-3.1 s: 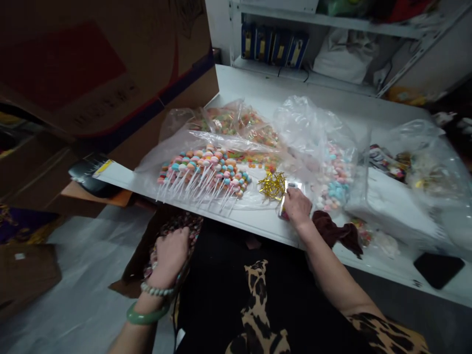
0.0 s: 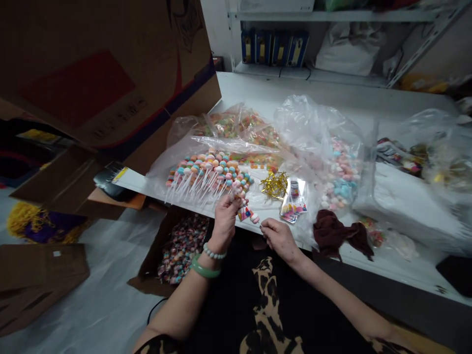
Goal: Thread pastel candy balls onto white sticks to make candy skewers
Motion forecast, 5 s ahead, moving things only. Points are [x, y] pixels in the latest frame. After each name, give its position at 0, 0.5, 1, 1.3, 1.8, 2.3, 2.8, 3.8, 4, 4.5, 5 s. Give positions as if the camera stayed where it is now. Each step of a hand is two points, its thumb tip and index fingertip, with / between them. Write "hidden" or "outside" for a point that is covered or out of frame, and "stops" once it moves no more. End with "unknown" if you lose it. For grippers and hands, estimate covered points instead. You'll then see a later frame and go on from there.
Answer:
clear printed candy wrapper: [242, 208] [236, 202] [249, 205] [249, 201] [231, 192] [230, 188] [225, 193] [227, 195] [228, 194] [232, 197] [236, 202]
pastel candy skewer: [250, 214] [255, 190] [250, 190] [251, 188] [259, 187] [257, 198] [252, 204] [247, 206] [246, 203] [244, 204] [241, 205]
left hand: [243, 198]/[241, 198] [235, 192]/[232, 193] [250, 199]/[250, 203] [247, 198]/[245, 201] [232, 190]/[234, 191] [230, 186]/[234, 189] [230, 189]/[232, 191] [231, 192]/[232, 192] [232, 193]/[235, 194] [236, 194]/[239, 199] [233, 195]/[238, 199]
right hand: [262, 227]/[263, 232] [263, 214]/[265, 215] [256, 199]/[257, 204] [254, 198]/[255, 201] [270, 206]/[269, 208] [277, 216]/[269, 216] [271, 219]/[270, 220] [268, 221]/[265, 223] [263, 220]/[264, 222] [254, 219]/[255, 222] [259, 221]/[252, 223]

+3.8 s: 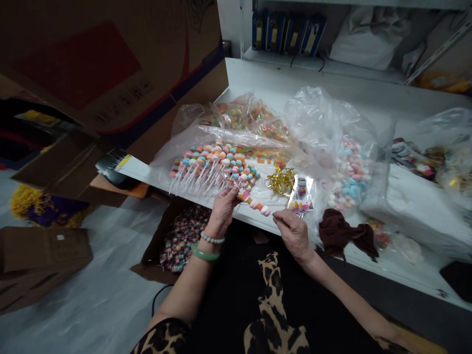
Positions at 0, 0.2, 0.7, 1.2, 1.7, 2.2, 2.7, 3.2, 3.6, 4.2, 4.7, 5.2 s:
clear printed candy wrapper: [235, 190] [236, 189] [241, 192] [243, 197] [246, 197] [249, 193] [259, 196] [251, 193] [251, 189] [254, 194] [256, 190] [254, 189]
pastel candy skewer: [254, 203] [254, 199] [251, 200] [248, 200] [249, 199] [252, 197] [261, 197] [253, 194] [252, 189] [254, 195] [256, 190] [254, 189]
left hand: [239, 187]/[240, 187] [241, 188]/[243, 189] [245, 189]/[247, 194] [241, 190]/[245, 195] [247, 192]/[252, 198] [249, 185]/[248, 185] [264, 193]/[262, 198] [261, 195]/[256, 198] [264, 203]/[262, 200] [253, 184]/[254, 188] [261, 200]/[260, 204] [259, 199]/[260, 199]
right hand: [276, 218]/[273, 220] [271, 218]/[271, 219] [261, 215]/[261, 218] [265, 217]/[258, 219] [256, 219]/[257, 215] [265, 216]/[266, 217] [266, 207]/[267, 210] [269, 212]/[269, 215] [265, 208]/[266, 211] [265, 214]/[265, 218] [269, 211]/[270, 214] [270, 212]/[268, 217]

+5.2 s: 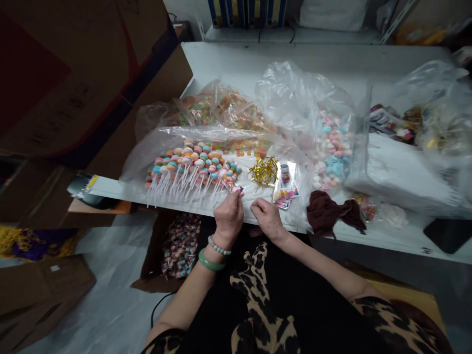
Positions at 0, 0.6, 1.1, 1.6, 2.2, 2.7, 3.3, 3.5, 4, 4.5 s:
pastel candy skewer: [233, 187] [229, 191] [231, 195] [239, 195] [238, 195] [237, 198] [237, 195] [234, 194] stops
left hand: [240, 196]/[241, 195] [239, 200]/[240, 203] [233, 190]/[233, 193] [241, 196]/[241, 197] [247, 201]/[244, 202] [244, 201]/[245, 205] [235, 202]/[237, 203] [235, 201]/[237, 203] [241, 201]/[242, 206] [235, 200]/[236, 199]
right hand: [253, 207]/[253, 213] [250, 202]/[251, 206] [246, 213]/[248, 214] [254, 202]/[250, 196] [254, 209]/[245, 199] [256, 210]/[248, 202] [251, 207]/[246, 202] [252, 206]/[246, 202] [252, 206]/[242, 200] [253, 208]/[240, 201]

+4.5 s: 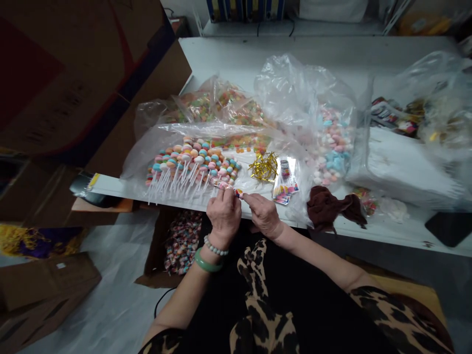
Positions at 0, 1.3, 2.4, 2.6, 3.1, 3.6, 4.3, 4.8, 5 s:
clear printed candy wrapper: [228, 188] [231, 185] [241, 183] [240, 181] [240, 187] [239, 188] [249, 188] [251, 202] [250, 208]
pastel candy skewer: [231, 190] [233, 187] [243, 184] [241, 182] [242, 188] [242, 189] [250, 189] [252, 203] [252, 210]
left hand: [235, 196]/[236, 195] [223, 178]/[230, 177] [242, 187]/[246, 190] [248, 194]/[248, 194] [245, 194]/[243, 196] [243, 191]/[240, 196] [256, 198]/[253, 203] [260, 221]/[260, 219] [261, 225]/[261, 230]
right hand: [253, 204]/[240, 196] [247, 199]/[243, 196] [248, 186]/[252, 196] [249, 185]/[255, 197] [248, 195]/[252, 200] [245, 194]/[251, 199] [264, 195]/[265, 202] [267, 217]/[265, 223] [268, 225]/[266, 231]

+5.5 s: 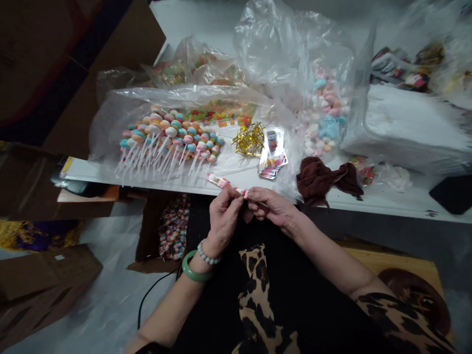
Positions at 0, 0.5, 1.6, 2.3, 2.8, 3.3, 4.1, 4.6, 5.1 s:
clear printed candy wrapper: [225, 185] [231, 176] [220, 181] [224, 179] [217, 180] [213, 184] [209, 186] [204, 186] [211, 184]
pastel candy skewer: [226, 186] [233, 178] [221, 182] [225, 180] [219, 181] [215, 185] [211, 187] [206, 188] [214, 186]
left hand: [244, 196]/[239, 204] [240, 191]/[237, 198] [240, 197]/[240, 201] [233, 189]/[230, 195] [228, 188]/[228, 195] [228, 184]/[219, 178] [223, 183]/[218, 186] [212, 178]/[208, 186] [209, 176]/[214, 174]
right hand: [246, 195]/[250, 199] [241, 193]/[245, 190] [237, 190]/[243, 192] [239, 193]/[233, 191] [236, 190]/[232, 186] [232, 190]/[234, 192] [226, 199]/[226, 194] [230, 202]/[235, 203] [226, 193]/[228, 198]

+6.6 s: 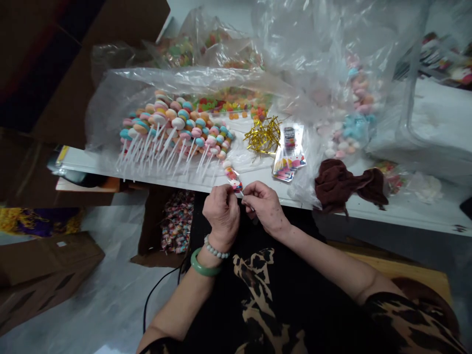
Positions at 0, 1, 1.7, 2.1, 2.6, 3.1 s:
clear printed candy wrapper: [233, 178] [230, 175] [220, 180] [225, 180] [221, 180] [215, 178]
pastel candy skewer: [235, 181] [233, 177] [222, 181] [227, 182] [224, 182] [218, 181]
left hand: [227, 193]/[233, 191] [228, 190]/[226, 191] [226, 179]/[234, 182] [241, 189]/[242, 191] [244, 190]/[243, 192] [236, 187]/[232, 187]
right hand: [245, 200]/[245, 196] [246, 188]/[247, 187] [243, 199]/[229, 188] [248, 198]/[245, 198] [247, 196]/[245, 201] [238, 204]/[237, 207]

